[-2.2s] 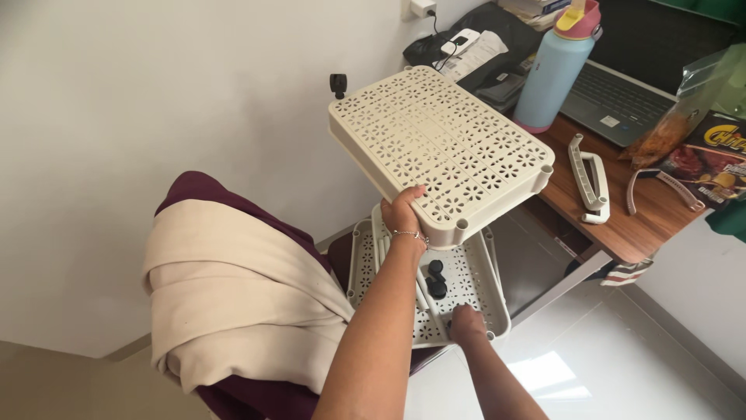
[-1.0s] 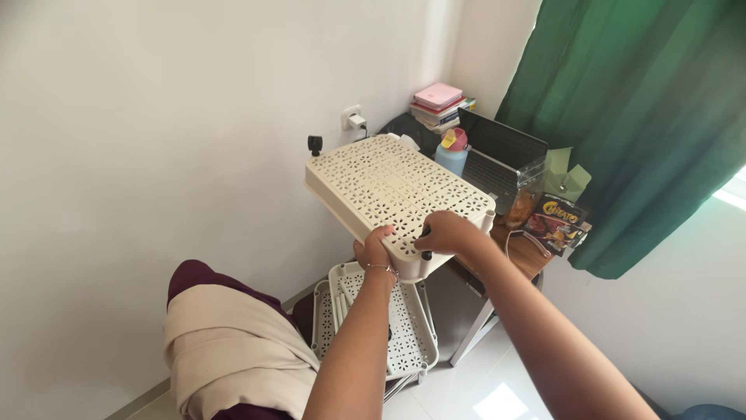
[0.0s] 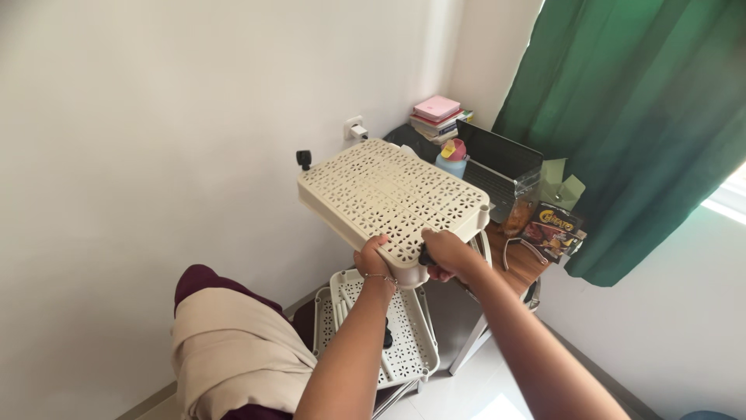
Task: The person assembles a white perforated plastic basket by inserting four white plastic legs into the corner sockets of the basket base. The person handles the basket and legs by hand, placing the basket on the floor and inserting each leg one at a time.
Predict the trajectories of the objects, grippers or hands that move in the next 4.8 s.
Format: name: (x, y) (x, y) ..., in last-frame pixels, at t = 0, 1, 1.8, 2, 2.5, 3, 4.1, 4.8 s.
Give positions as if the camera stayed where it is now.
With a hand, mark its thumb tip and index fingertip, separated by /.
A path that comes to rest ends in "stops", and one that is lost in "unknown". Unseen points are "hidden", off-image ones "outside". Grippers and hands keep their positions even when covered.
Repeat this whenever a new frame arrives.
white perforated plastic basket: (392, 201) (424, 216) (430, 212) (438, 203) (449, 204) (416, 198) (407, 219) (422, 202)
black caster wheel: (427, 255) (384, 271) (361, 253) (358, 215) (350, 199) (317, 215) (327, 215) (338, 198)
black caster wheel: (387, 339) (387, 339) (387, 339) (387, 339) (387, 339) (387, 339) (402, 349) (439, 250)
left hand: (384, 240)/(371, 240) (369, 239)/(383, 238) (304, 238)/(361, 235) (329, 244)/(365, 235) (417, 229)/(404, 223) (386, 241)/(388, 233) (384, 254)/(380, 241) (403, 238)/(395, 225)
right hand: (427, 230)/(430, 263) (526, 205)/(493, 239) (485, 228)/(469, 232) (485, 224)/(469, 222) (467, 228)/(463, 229) (468, 256)/(439, 259) (405, 364)/(401, 356) (437, 267)/(438, 255)

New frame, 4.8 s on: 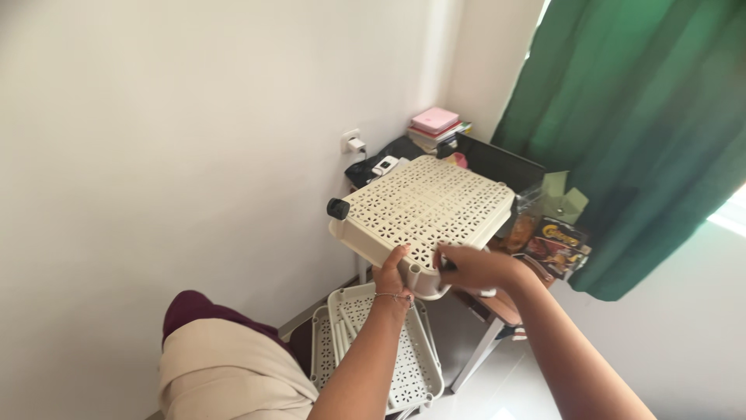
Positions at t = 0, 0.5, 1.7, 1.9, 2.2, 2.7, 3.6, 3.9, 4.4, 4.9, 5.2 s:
white perforated plastic basket: (424, 212) (431, 213) (433, 207) (441, 220) (451, 233) (451, 244) (422, 249) (405, 245) (402, 243) (399, 251) (399, 253)
black caster wheel: (337, 209) (341, 211) (338, 212) (345, 203) (347, 207) (347, 202) (335, 201) (328, 186) (336, 175) (333, 191) (330, 193)
black caster wheel: (444, 262) (418, 257) (430, 253) (425, 260) (405, 270) (369, 268) (322, 265) (304, 248) (304, 225) (299, 240) (295, 240)
left hand: (405, 250)/(396, 236) (411, 251)/(401, 240) (410, 243)/(410, 237) (408, 246)/(409, 240) (397, 254)/(405, 251) (332, 252)/(369, 249) (403, 285)/(395, 279) (380, 275)/(372, 271) (374, 260)/(358, 257) (392, 270)/(369, 277) (388, 272)/(365, 273)
right hand: (442, 280)/(442, 268) (417, 268)/(418, 257) (468, 232)/(507, 236) (491, 237)/(495, 253) (518, 237)/(513, 247) (521, 262)/(523, 265) (466, 287)/(462, 283) (473, 314)/(461, 288) (484, 275)/(475, 272) (468, 285)/(468, 271) (466, 283)/(462, 276)

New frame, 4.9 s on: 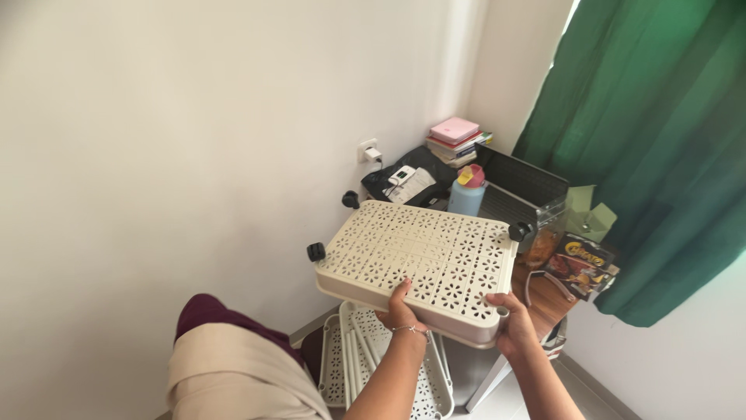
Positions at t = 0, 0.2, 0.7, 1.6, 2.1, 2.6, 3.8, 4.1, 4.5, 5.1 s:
white perforated plastic basket: (417, 262) (418, 265) (411, 263) (402, 271) (393, 276) (396, 272) (404, 262) (401, 262) (403, 259) (405, 255)
black caster wheel: (351, 199) (348, 201) (341, 196) (333, 207) (328, 212) (329, 209) (330, 196) (325, 197) (323, 195) (326, 187)
black caster wheel: (316, 251) (313, 250) (307, 247) (303, 253) (297, 255) (299, 254) (297, 242) (291, 246) (288, 243) (291, 236)
black caster wheel: hidden hidden hidden hidden hidden hidden (477, 267) (482, 273) (510, 269) (501, 286)
left hand: (411, 283)/(386, 289) (406, 284)/(382, 284) (399, 282)/(378, 283) (388, 289)/(365, 285) (382, 292)/(362, 288) (383, 291)/(361, 288) (399, 278)/(368, 284) (398, 277)/(367, 283) (396, 273)/(366, 283) (401, 270)/(370, 277)
right hand: (490, 301)/(490, 285) (488, 298)/(483, 289) (499, 293)/(482, 287) (404, 304)/(378, 292) (397, 305)/(375, 295) (377, 368)/(376, 340) (468, 271)/(474, 250) (470, 268)/(474, 252) (498, 265)/(496, 250) (500, 260)/(488, 260)

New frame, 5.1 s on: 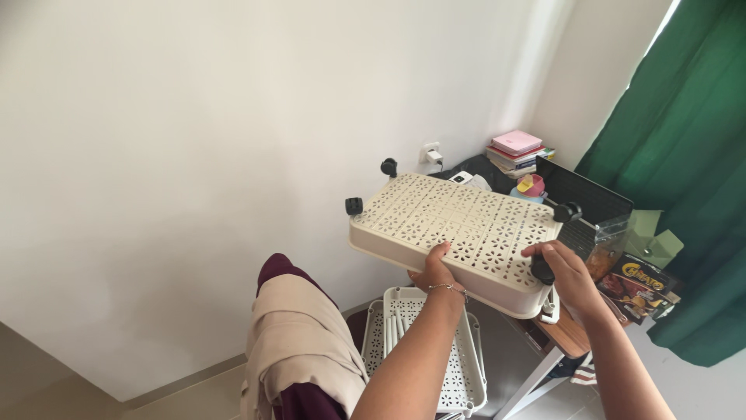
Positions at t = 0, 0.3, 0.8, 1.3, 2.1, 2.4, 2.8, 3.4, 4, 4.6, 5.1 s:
white perforated plastic basket: (452, 236) (453, 238) (451, 239) (448, 236) (473, 238) (488, 216) (494, 219) (484, 228) (471, 232) (488, 207) (540, 192)
black caster wheel: (389, 167) (389, 170) (388, 169) (388, 165) (424, 163) (456, 139) (479, 145) (477, 164) (479, 143) (482, 118) (463, 87)
black caster wheel: (353, 205) (355, 209) (355, 205) (353, 202) (373, 194) (396, 158) (414, 154) (419, 162) (406, 168) (414, 128) (415, 161)
black caster wheel: (542, 268) (544, 270) (540, 275) (538, 275) (532, 281) (506, 264) (495, 267) (485, 275) (493, 278) (499, 280) (539, 311)
left hand: (447, 246)/(416, 253) (449, 249)/(416, 259) (448, 251)/(415, 261) (444, 250)/(411, 260) (438, 243)/(426, 242) (437, 235)/(449, 238) (433, 262)/(456, 267) (431, 265)/(453, 270) (430, 270)/(453, 277) (431, 252)/(451, 248) (461, 252)/(470, 260)
right hand: (543, 250)/(531, 249) (544, 254)/(534, 271) (542, 262)/(527, 285) (565, 264)/(524, 281) (545, 253)/(526, 265) (534, 248)/(522, 241) (526, 259)/(511, 254) (485, 274)/(473, 262) (483, 272)/(498, 280) (545, 247)/(520, 253) (575, 244)/(595, 233)

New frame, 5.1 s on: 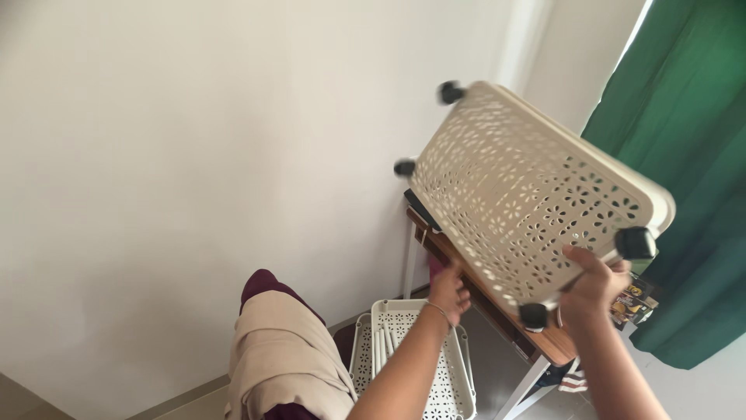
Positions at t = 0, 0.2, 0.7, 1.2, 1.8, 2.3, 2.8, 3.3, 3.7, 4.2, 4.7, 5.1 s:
white perforated plastic basket: (530, 196) (528, 193) (503, 228) (548, 235) outside outside outside outside outside outside outside outside
black caster wheel: (450, 92) (411, 144) hidden hidden hidden hidden hidden hidden hidden hidden hidden hidden
black caster wheel: (404, 168) (439, 190) hidden hidden hidden hidden hidden hidden hidden hidden hidden hidden
black caster wheel: (534, 316) (587, 316) hidden hidden hidden hidden hidden hidden hidden hidden hidden hidden
left hand: (454, 257)/(463, 265) (434, 216)/(439, 223) (441, 238)/(449, 229) (485, 258)/(486, 237) (620, 327)/(602, 276) outside outside outside outside outside outside outside
right hand: (567, 248)/(587, 236) (566, 262)/(593, 247) (598, 286)/(610, 262) (630, 314)/(668, 291) outside outside outside outside outside outside outside outside

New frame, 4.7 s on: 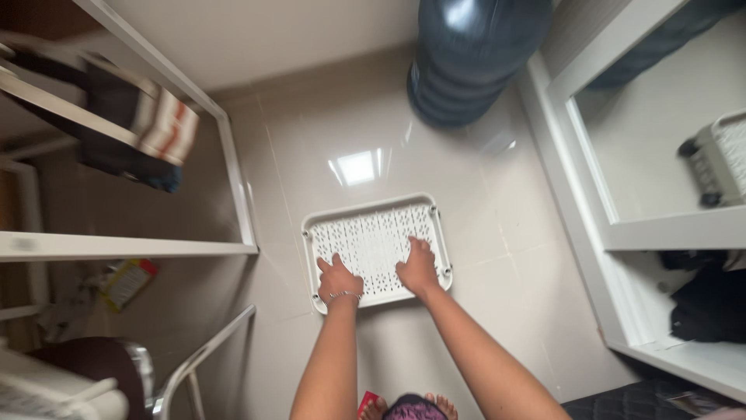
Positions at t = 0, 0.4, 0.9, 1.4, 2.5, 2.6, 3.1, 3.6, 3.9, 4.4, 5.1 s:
bunch of white plastic legs: outside outside outside outside outside outside outside outside (100, 339) (336, 259) (400, 245)
left hand: (353, 282)/(333, 255) (348, 309)/(322, 266) (255, 380)/(218, 322) outside outside outside outside outside (128, 365)/(149, 351) (357, 285)/(354, 277) (408, 269)/(403, 265)
right hand: (402, 263)/(413, 236) (401, 280)/(413, 240) (323, 338)/(336, 278) outside/(83, 377) outside outside outside outside outside/(112, 383) (327, 349)/(352, 308) (408, 291)/(417, 268)

